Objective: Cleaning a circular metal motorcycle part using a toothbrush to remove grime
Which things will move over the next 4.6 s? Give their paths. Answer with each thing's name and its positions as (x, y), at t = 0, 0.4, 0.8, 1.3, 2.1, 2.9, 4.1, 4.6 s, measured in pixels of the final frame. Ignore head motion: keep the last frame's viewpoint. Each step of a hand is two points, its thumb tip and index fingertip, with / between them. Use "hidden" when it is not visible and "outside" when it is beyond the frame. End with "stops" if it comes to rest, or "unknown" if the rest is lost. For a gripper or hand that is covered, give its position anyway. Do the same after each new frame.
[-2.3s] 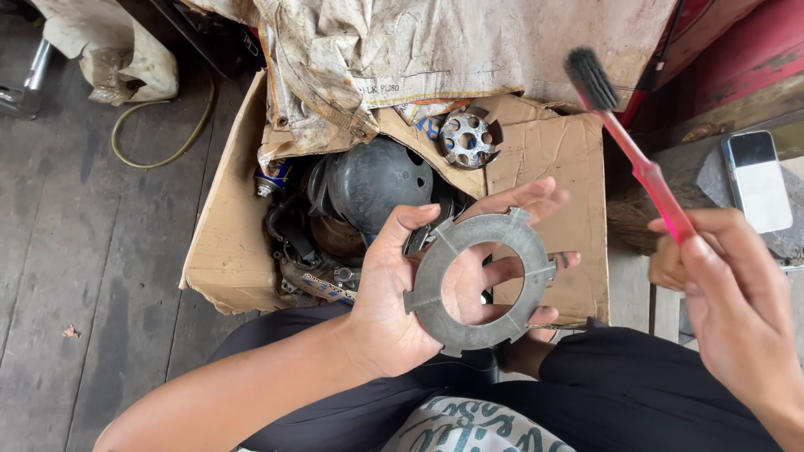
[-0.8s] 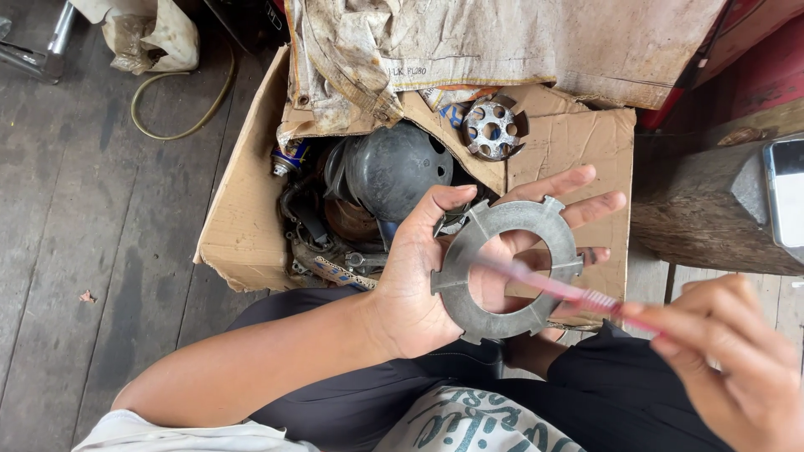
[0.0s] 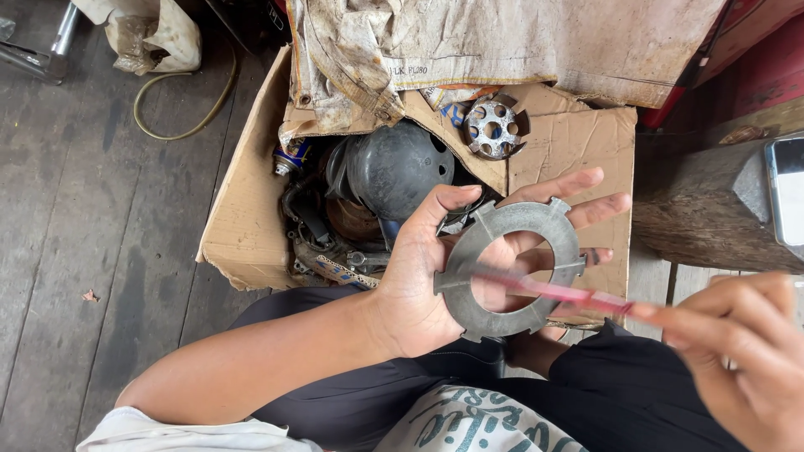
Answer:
pink toothbrush: (572, 295) (577, 284) (588, 262) (544, 307) (581, 268) (570, 293) (551, 312) (585, 259)
right hand: (675, 317)/(650, 297) (676, 317)/(650, 297) (685, 307)/(659, 285) (652, 330)/(627, 310) (679, 309)/(649, 288) (672, 319)/(642, 298) (662, 327)/(632, 308) (693, 303)/(663, 278)

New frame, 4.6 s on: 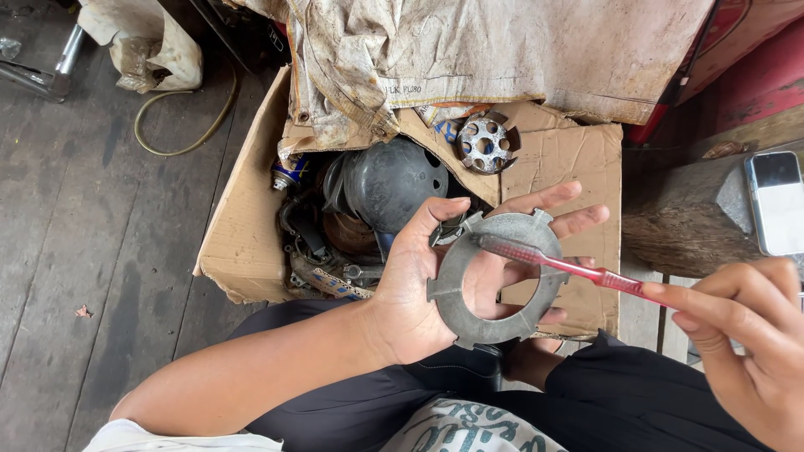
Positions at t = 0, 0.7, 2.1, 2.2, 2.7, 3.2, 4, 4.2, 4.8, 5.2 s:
pink toothbrush: (575, 269) (576, 269) (570, 272) (542, 311) (566, 283) (544, 299) (547, 303) (550, 303) (575, 279) (559, 299)
right hand: (679, 310)/(649, 286) (673, 314)/(648, 291) (670, 315)/(647, 292) (646, 336)/(625, 308) (667, 317)/(639, 296) (652, 330)/(626, 302) (649, 330)/(627, 304) (658, 323)/(628, 305) (682, 309)/(655, 287) (664, 323)/(638, 303)

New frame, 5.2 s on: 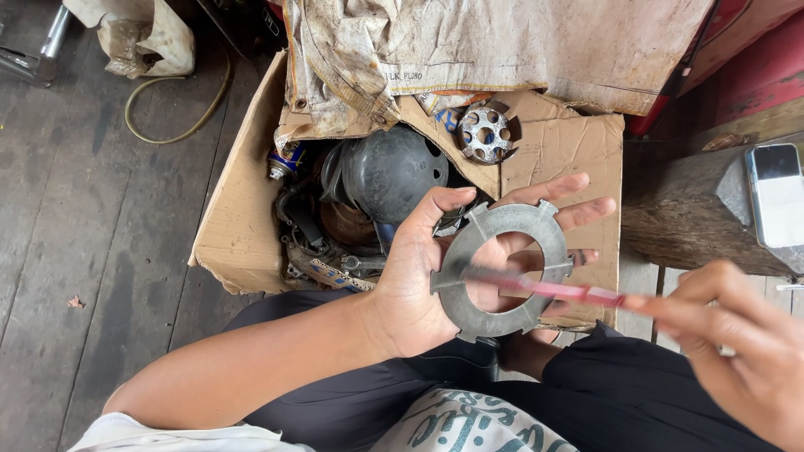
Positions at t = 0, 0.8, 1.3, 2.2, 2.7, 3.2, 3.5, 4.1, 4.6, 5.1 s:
pink toothbrush: (562, 290) (548, 317) (570, 272) (551, 290) (570, 273) (538, 302) (532, 309) (568, 272) (539, 304) (575, 262)
right hand: (667, 315)/(642, 294) (650, 326)/(623, 307) (670, 308)/(640, 285) (657, 318)/(630, 294) (662, 311)/(636, 287) (645, 324)/(612, 299) (639, 330)/(606, 306) (662, 307)/(635, 284) (649, 326)/(620, 301) (672, 307)/(645, 281)

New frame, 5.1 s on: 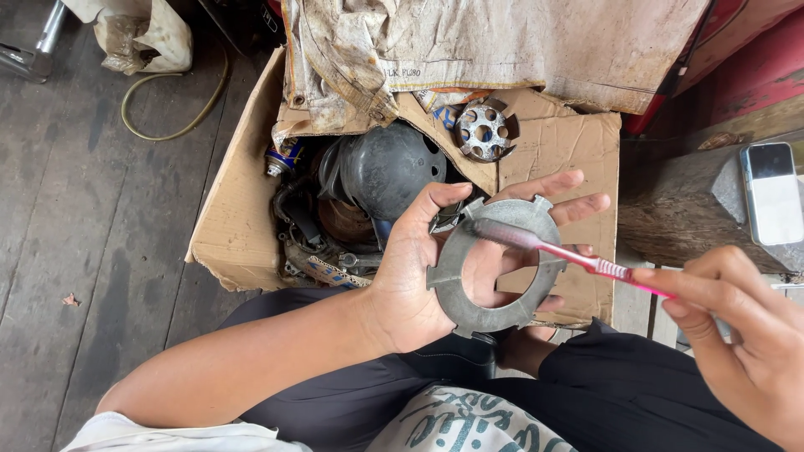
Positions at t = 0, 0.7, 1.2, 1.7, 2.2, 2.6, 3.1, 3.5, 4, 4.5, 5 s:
pink toothbrush: (573, 257) (577, 253) (536, 308) (565, 269) (531, 306) (547, 289) (561, 275) (532, 303) (563, 269) (541, 280) (562, 261)
right hand: (668, 301)/(642, 275) (672, 296)/(645, 272) (652, 316)/(618, 296) (665, 299)/(635, 281) (637, 320)/(612, 298) (650, 311)/(626, 291) (659, 308)/(635, 283) (641, 324)/(614, 297) (664, 303)/(634, 284) (649, 315)/(622, 286) (658, 301)/(629, 276)

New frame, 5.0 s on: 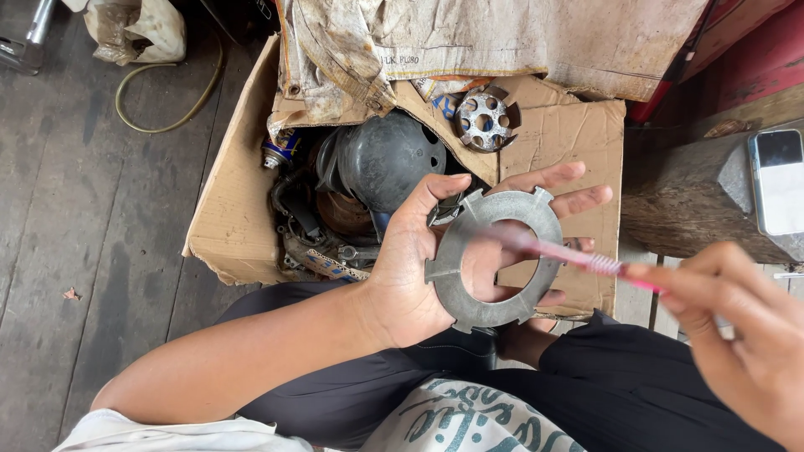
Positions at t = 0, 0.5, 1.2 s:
pink toothbrush: (565, 254) (559, 263) (548, 269)
left hand: (472, 179)/(581, 169) (461, 173)/(573, 155) (458, 168)/(576, 155)
right hand: (664, 294)/(635, 269) (657, 304)/(632, 274) (649, 305)/(624, 283)

